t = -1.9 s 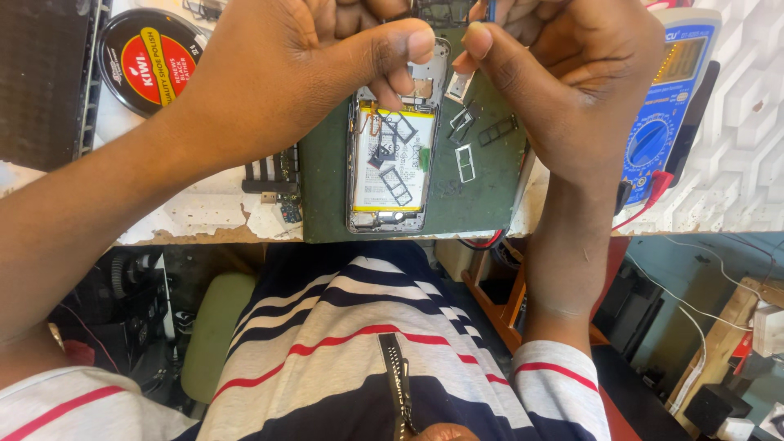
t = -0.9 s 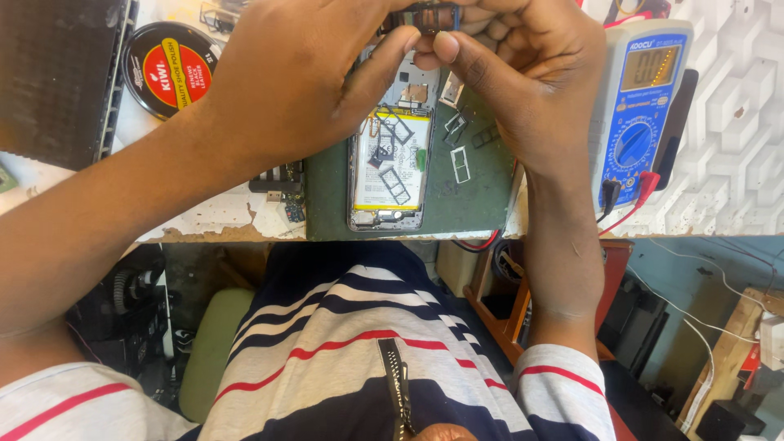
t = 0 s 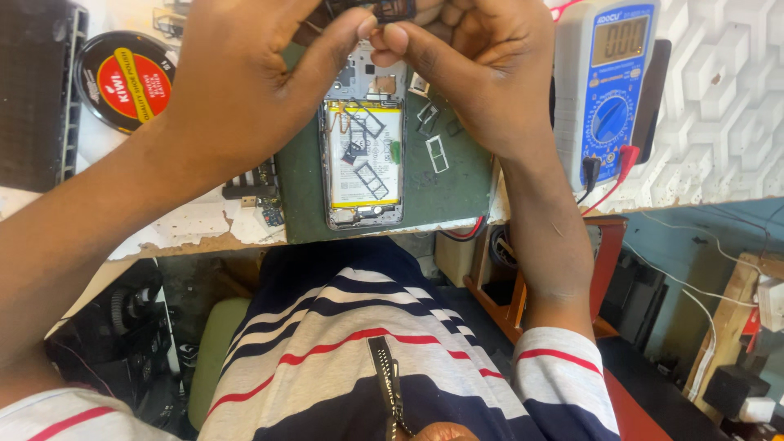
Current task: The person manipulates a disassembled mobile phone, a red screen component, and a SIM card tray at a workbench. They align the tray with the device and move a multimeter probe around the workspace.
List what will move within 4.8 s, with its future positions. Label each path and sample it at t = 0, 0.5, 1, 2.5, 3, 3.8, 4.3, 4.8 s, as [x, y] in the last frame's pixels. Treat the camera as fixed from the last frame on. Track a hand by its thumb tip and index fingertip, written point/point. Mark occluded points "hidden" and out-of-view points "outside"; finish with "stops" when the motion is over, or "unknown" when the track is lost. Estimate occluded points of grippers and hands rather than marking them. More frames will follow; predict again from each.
black SIM card tray: [355, 6] [355, 7] [360, 7] [374, 11] [355, 11] [378, 12] [392, 6] [382, 4]
left hand: [341, 37]/[339, 18] [341, 41]/[341, 16] [336, 30]/[338, 7] [342, 33]/[351, 12] [337, 37]/[331, 17] [335, 28]/[353, 7] [344, 23]/outside [342, 28]/[355, 0]
right hand: [397, 30]/[400, 2] [405, 31]/[403, 15] [406, 32]/[401, 14] [402, 33]/[399, 15] [405, 34]/[454, 69] [400, 31]/[399, 12] [400, 33]/[407, 19] [404, 32]/[409, 5]

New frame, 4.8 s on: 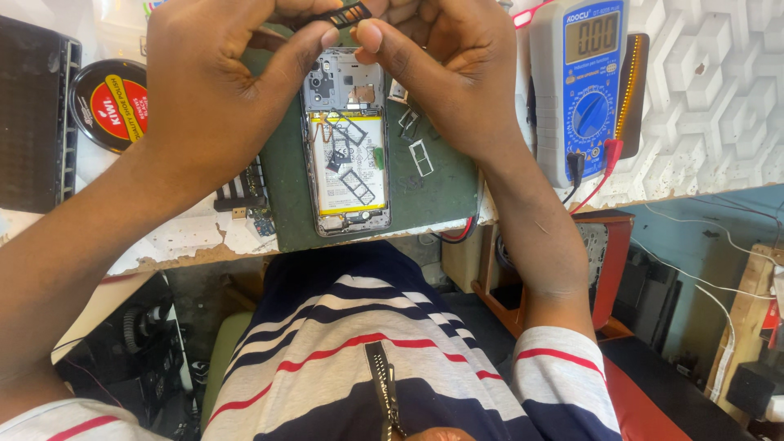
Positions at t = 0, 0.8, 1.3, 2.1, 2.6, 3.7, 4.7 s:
black SIM card tray: [345, 16] [347, 28] [347, 20] [340, 15] [337, 16] [329, 6] hidden
blue SIM card tray: hidden hidden [363, 15] [364, 16] [360, 17] [352, 22] [342, 12]
left hand: [309, 41]/[319, 15] [326, 60]/[332, 11] [312, 50]/[327, 7] [314, 45]/[318, 19] [311, 46]/[315, 20] [317, 35]/[314, 29] [301, 22]/[305, 22]
right hand: [370, 42]/[373, 15] [382, 20]/[380, 16] [384, 20]/[377, 19] [380, 37]/[371, 28] [379, 37]/[369, 33] [374, 26]/[375, 17] [373, 26]/[366, 16]

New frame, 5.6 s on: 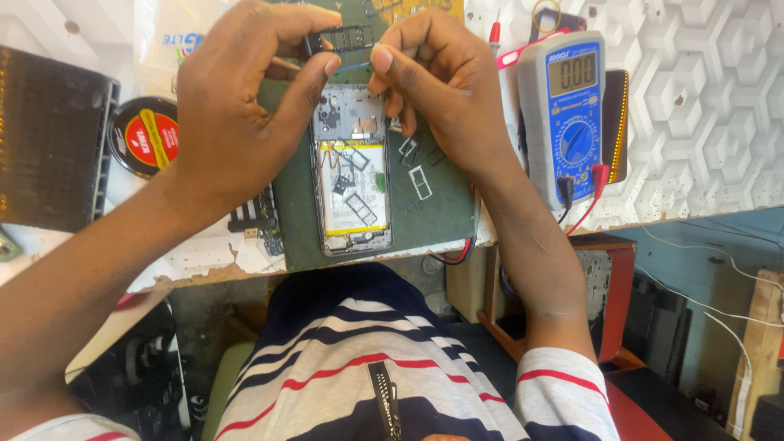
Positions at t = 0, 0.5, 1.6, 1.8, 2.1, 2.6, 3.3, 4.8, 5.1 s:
black SIM card tray: [342, 39] [352, 58] [375, 81] [374, 76] [371, 80] [373, 64] [374, 71] [386, 146] [393, 139]
left hand: [324, 66]/[320, 32] [343, 75]/[336, 42] [359, 98]/[361, 50] [363, 100]/[360, 54] [364, 102]/[360, 57] [361, 88]/[360, 40] [357, 96]/[359, 46] [364, 171]/[364, 128] [292, 128]/[271, 74]
right hand: [383, 57]/[383, 58] [391, 54]/[383, 58] [410, 72]/[395, 78] [408, 69]/[389, 79] [406, 72]/[387, 83] [410, 54]/[392, 67] [402, 67]/[396, 64] [387, 171]/[378, 138] [398, 152]/[401, 128]

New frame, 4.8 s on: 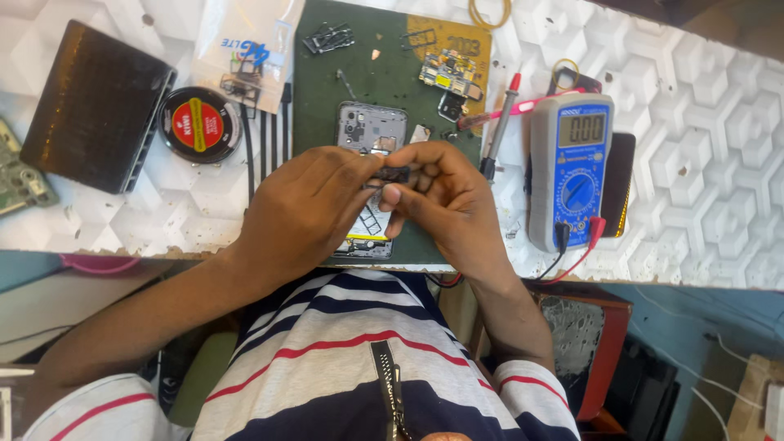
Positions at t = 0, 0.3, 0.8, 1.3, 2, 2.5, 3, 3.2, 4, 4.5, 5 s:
black SIM card tray: [392, 174] [414, 168] [379, 179] [392, 177] [392, 177] [392, 177] [392, 177] [392, 177] [392, 177] [392, 177] [387, 185]
clear plastic 4G LTE bag: [247, 49] [247, 49] [251, 58] [266, 72] [279, 65] [391, 128] [384, 169] [381, 161] [342, 161] [306, 107] [306, 106]
left hand: [371, 193]/[375, 156] [312, 149]/[300, 104] [276, 91]/[229, 45] [248, 63]/[207, 37] [237, 40]/[243, 12] [321, 100]/[288, 43] [401, 226]/[434, 77] [368, 187]/[420, 73] [360, 154]/[362, 111] [337, 98]/[309, 56] [341, 104]/[311, 53]
right hand: [391, 196]/[388, 165] [404, 180]/[409, 158] [386, 183]/[383, 162] [414, 168]/[419, 159] [418, 166]/[428, 141] [446, 174]/[441, 130] [432, 173]/[440, 127] [427, 173]/[460, 109] [380, 173]/[370, 159] [415, 161]/[414, 128] [382, 188]/[379, 151]

